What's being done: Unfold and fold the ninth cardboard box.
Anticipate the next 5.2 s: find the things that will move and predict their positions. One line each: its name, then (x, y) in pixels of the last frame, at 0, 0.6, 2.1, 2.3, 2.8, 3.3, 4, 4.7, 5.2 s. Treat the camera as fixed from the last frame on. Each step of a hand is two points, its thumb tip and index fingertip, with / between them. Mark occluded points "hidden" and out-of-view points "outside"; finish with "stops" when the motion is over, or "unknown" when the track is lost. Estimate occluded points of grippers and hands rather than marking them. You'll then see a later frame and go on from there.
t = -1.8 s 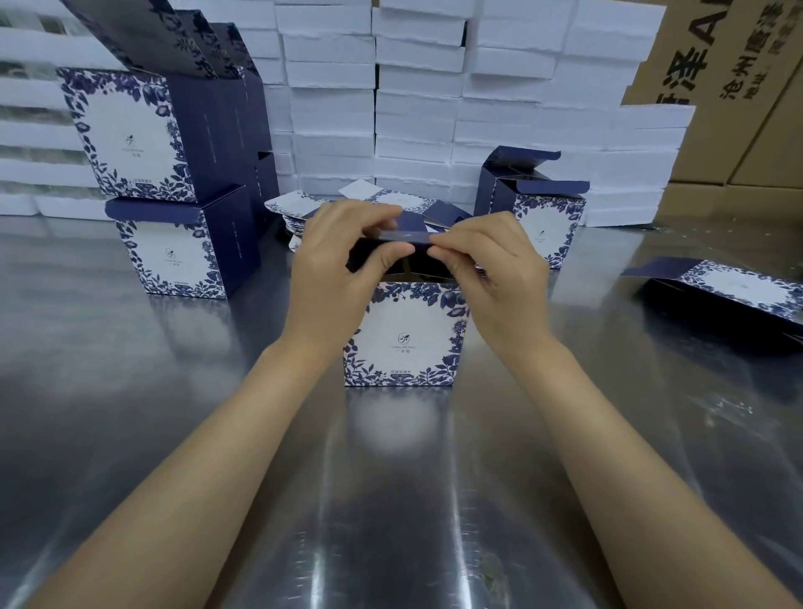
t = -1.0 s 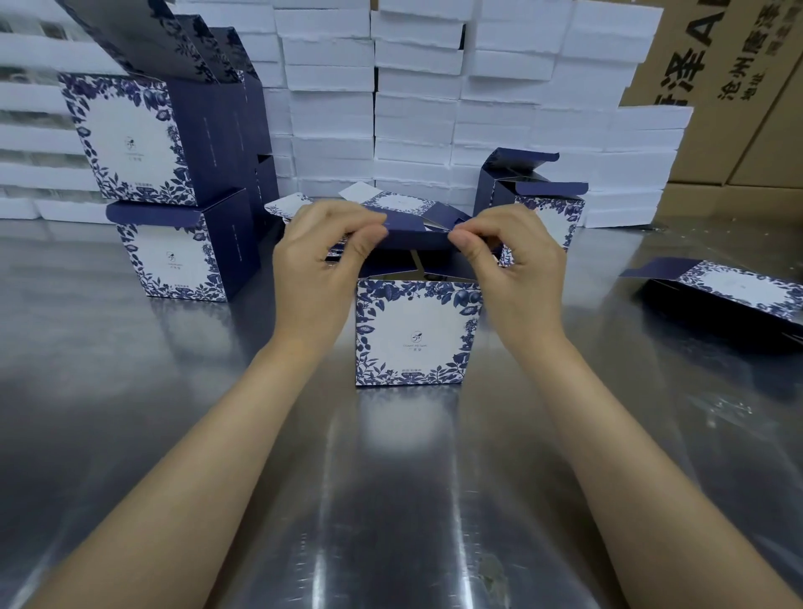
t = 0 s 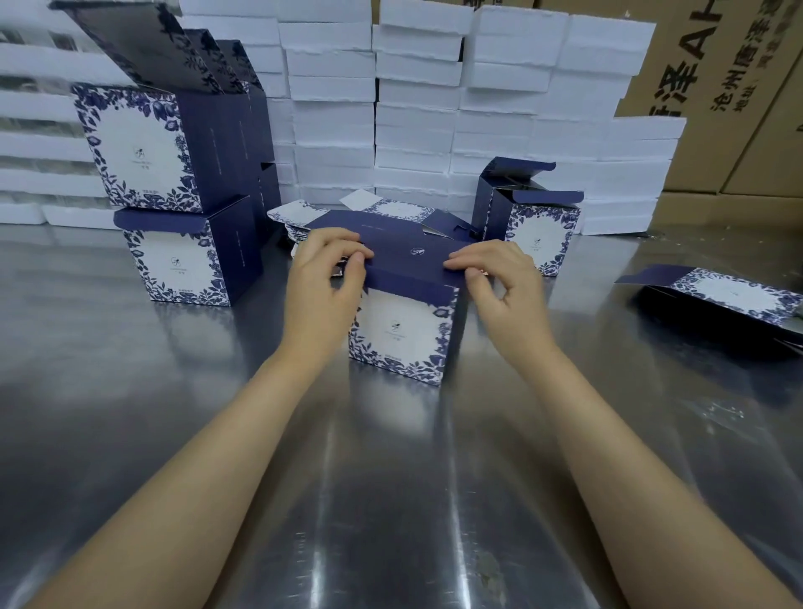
left hand: (353, 257)/(373, 260) (397, 268)/(338, 222) (379, 269)/(404, 240) (403, 268)/(417, 270) (391, 273)/(412, 267) (358, 265)/(383, 266) (393, 275)/(399, 277) (396, 275)/(380, 289) (391, 275)/(391, 287)
right hand: (474, 268)/(449, 266) (425, 266)/(412, 284) (461, 257)/(450, 262) (454, 260)/(445, 264) (432, 272)/(435, 272) (407, 284)/(417, 283) (447, 269)/(436, 273) (413, 282)/(404, 281) (415, 278)/(403, 280)

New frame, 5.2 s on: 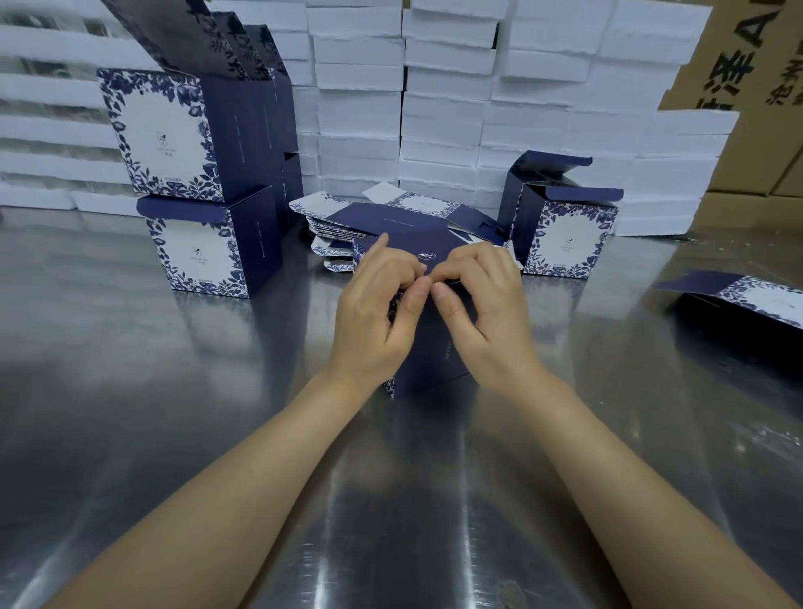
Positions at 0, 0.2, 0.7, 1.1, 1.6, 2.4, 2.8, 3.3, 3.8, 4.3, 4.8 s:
navy floral cardboard box: (427, 320) (429, 309) (406, 309) (430, 313) (432, 306) (431, 309) (431, 306) (435, 302) (440, 314) (435, 313) (429, 316)
left hand: (417, 273)/(415, 286) (387, 263)/(400, 269) (338, 238)/(355, 240) (433, 279)/(419, 269) (387, 263)/(401, 267) (427, 269)/(429, 272) (433, 279)/(429, 253) (398, 261)/(397, 244) (400, 252)/(409, 261) (417, 258)/(422, 261) (412, 249)/(419, 255)
right hand: (441, 277)/(428, 279) (474, 266)/(457, 271) (442, 284)/(423, 282) (420, 283)/(417, 269) (449, 274)/(446, 260) (448, 278)/(450, 274) (471, 268)/(464, 266) (501, 258)/(485, 264) (489, 257)/(480, 278) (471, 270)/(472, 266) (464, 270)/(465, 254)

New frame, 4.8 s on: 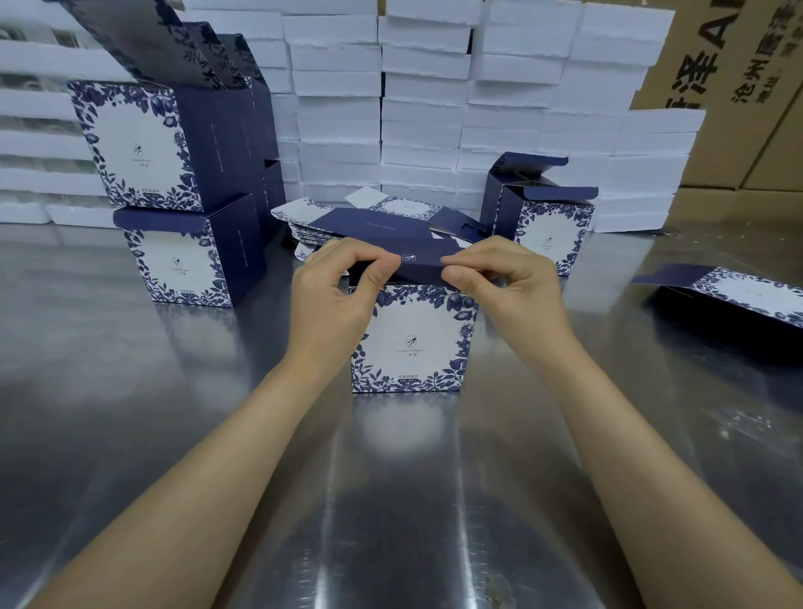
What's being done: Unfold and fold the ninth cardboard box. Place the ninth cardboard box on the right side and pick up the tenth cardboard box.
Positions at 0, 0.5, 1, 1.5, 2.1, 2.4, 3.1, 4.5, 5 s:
navy floral cardboard box: (410, 319) (408, 318) (427, 319) (440, 300) (561, 275) (564, 262) (569, 256) (576, 259) (576, 259)
navy floral cardboard box: (376, 225) (376, 225) (376, 225) (376, 225) (376, 225) (376, 225) (376, 225) (337, 154) hidden
left hand: (391, 254)/(398, 258) (378, 240)/(377, 221) (382, 260)/(387, 272) (406, 281)/(384, 240) (421, 318)/(415, 285) (420, 322)/(419, 289) (428, 344)/(435, 318) (412, 328)/(414, 307) (322, 277)/(365, 287)
right hand: (443, 272)/(443, 256) (456, 253)/(459, 254) (469, 252)/(471, 249) (456, 270)/(453, 254) (602, 298)/(586, 239) (534, 309)/(517, 292) (539, 317)/(554, 304) (466, 209)/(456, 176) (562, 147)/(523, 111)

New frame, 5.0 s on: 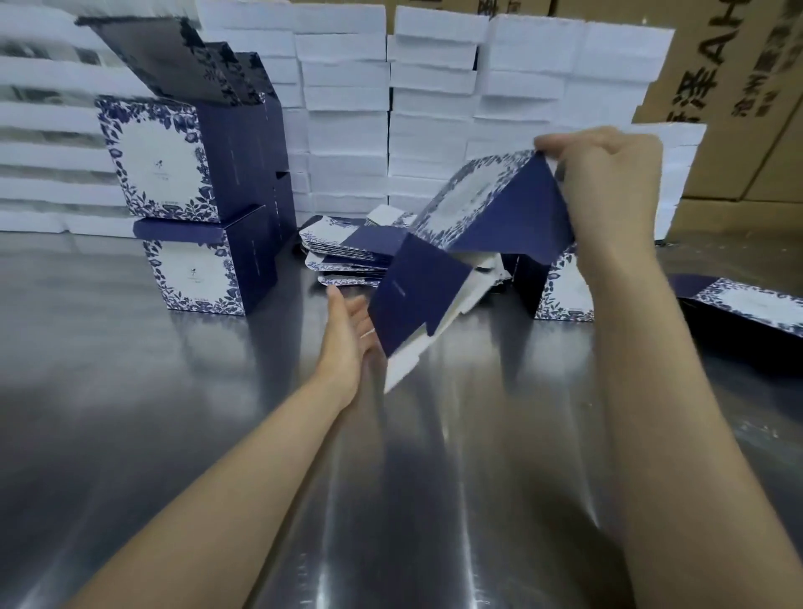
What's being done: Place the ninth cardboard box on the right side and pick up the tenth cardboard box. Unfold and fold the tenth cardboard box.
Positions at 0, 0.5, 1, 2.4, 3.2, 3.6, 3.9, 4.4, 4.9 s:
navy floral cardboard box: (458, 251) (408, 306) (422, 362) (417, 368) (430, 356) (454, 323) (484, 284) (444, 267) (439, 287)
left hand: (334, 287)/(376, 296) (335, 274)/(380, 276) (367, 295)/(400, 306) (395, 344)/(348, 313) (382, 336)/(356, 292) unknown
right hand: (571, 164)/(533, 131) (464, 281)/(432, 280) (417, 340)/(413, 318) (440, 334)/(462, 304) (481, 311)/(484, 283) unknown

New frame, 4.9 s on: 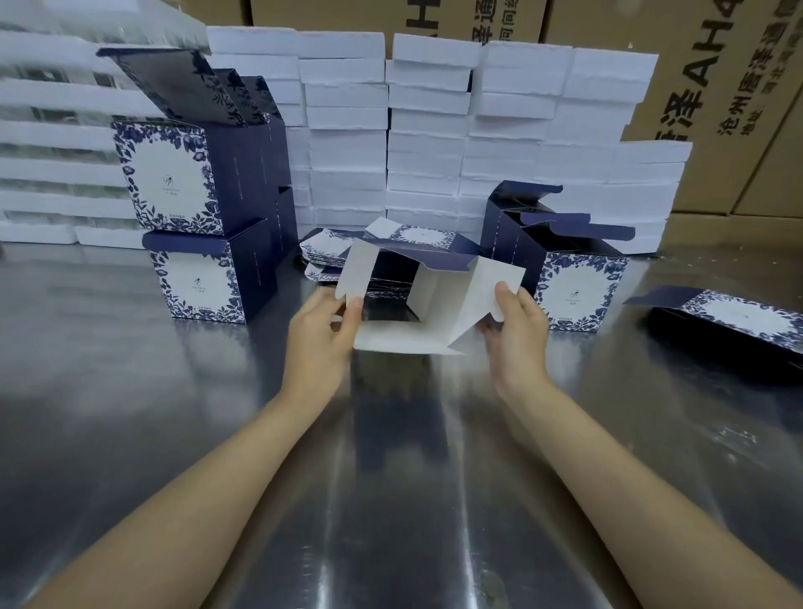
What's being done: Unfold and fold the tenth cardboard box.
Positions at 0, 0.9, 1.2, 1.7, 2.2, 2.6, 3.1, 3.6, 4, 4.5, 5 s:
navy floral cardboard box: (420, 295) (401, 289) (403, 288) (417, 301) (419, 300) (413, 298) (437, 301) (435, 299) (430, 299) (434, 303) (443, 304)
left hand: (356, 299)/(363, 318) (334, 298)/(347, 313) (339, 293)/(352, 301) (376, 323)/(372, 286) (376, 327)/(372, 271) (371, 335)/(396, 290) (349, 351)/(426, 306) (342, 344)/(413, 295) (350, 349)/(407, 291) (367, 350)/(425, 309) (390, 345)/(420, 292)
right hand: (494, 288)/(484, 284) (444, 322)/(467, 264) (453, 314)/(476, 261) (470, 312)/(453, 294) (496, 308)/(460, 275) (484, 314)/(457, 273) (482, 291)/(495, 257) (475, 298)/(501, 269) (469, 297)/(463, 297) (446, 315)/(468, 274) (489, 288)/(494, 254)

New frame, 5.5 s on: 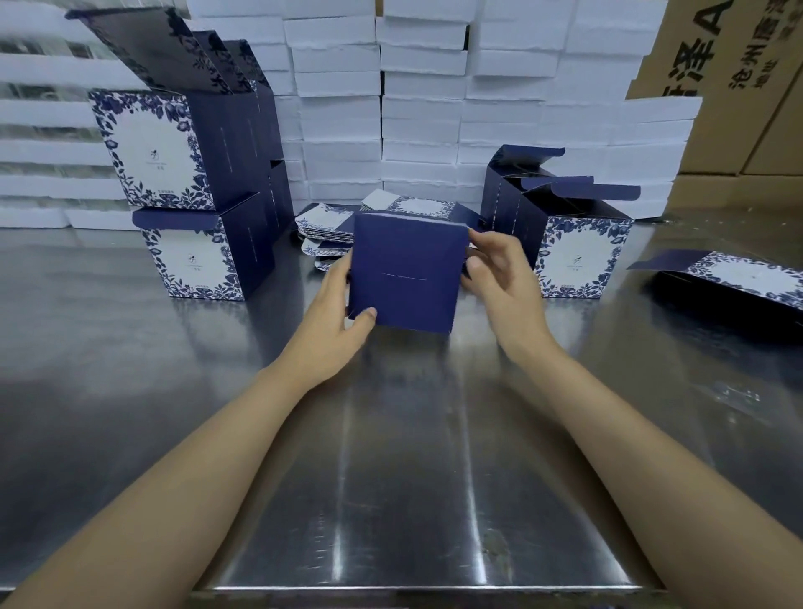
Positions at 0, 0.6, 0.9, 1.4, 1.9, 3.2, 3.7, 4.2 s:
navy floral cardboard box: (408, 271) (408, 238) (405, 269) (407, 256) (414, 255) (423, 297) (419, 304) (417, 315)
left hand: (370, 308)/(367, 245) (348, 311)/(376, 282) (340, 311)/(373, 302) (347, 304)/(375, 283) (348, 311)/(349, 261) (379, 260)/(386, 266) (358, 246)/(380, 273) (367, 257)/(371, 204)
right hand: (472, 262)/(467, 242) (483, 302)/(463, 285) (491, 307)/(467, 305) (489, 316)/(478, 281) (469, 284)/(457, 270) (461, 272)/(466, 261) (464, 259)/(465, 285) (460, 268)/(469, 218)

